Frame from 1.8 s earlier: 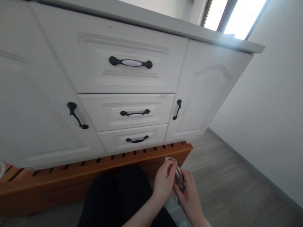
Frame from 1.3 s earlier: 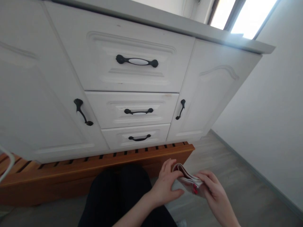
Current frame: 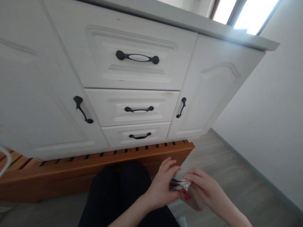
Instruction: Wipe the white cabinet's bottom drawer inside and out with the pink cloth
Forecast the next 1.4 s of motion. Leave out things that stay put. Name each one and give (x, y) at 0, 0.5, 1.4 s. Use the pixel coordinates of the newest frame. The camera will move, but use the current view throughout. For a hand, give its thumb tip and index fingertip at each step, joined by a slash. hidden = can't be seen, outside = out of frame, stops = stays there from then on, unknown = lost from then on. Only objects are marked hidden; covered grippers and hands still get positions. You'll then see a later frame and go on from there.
pink cloth with red pattern: (187, 190) (176, 189) (180, 183)
left hand: (180, 198)/(181, 174) (175, 182)/(175, 176) (171, 183)/(173, 169)
right hand: (192, 184)/(183, 182) (187, 180)/(174, 188) (191, 181)/(187, 176)

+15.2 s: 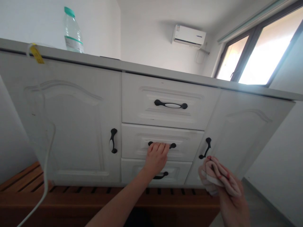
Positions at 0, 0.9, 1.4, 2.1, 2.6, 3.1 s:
pink cloth with red pattern: (217, 177) (133, 130) (155, 137) (172, 165) (129, 131) (133, 159)
right hand: (217, 179)/(217, 165) (129, 135)/(124, 127) (154, 140)/(146, 140) (177, 162)/(167, 154) (126, 136)/(118, 129) (132, 163)/(123, 162)

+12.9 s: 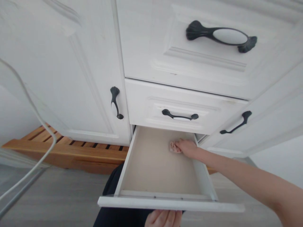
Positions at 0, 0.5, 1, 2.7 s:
pink cloth with red pattern: (176, 147) (171, 175) (132, 172) (218, 210)
white bottom drawer with black handle: hidden (169, 201) (168, 201) (167, 159)
right hand: (181, 150)/(177, 149) (164, 176)/(166, 173) (123, 181)/(124, 176) (223, 218)/(216, 213)

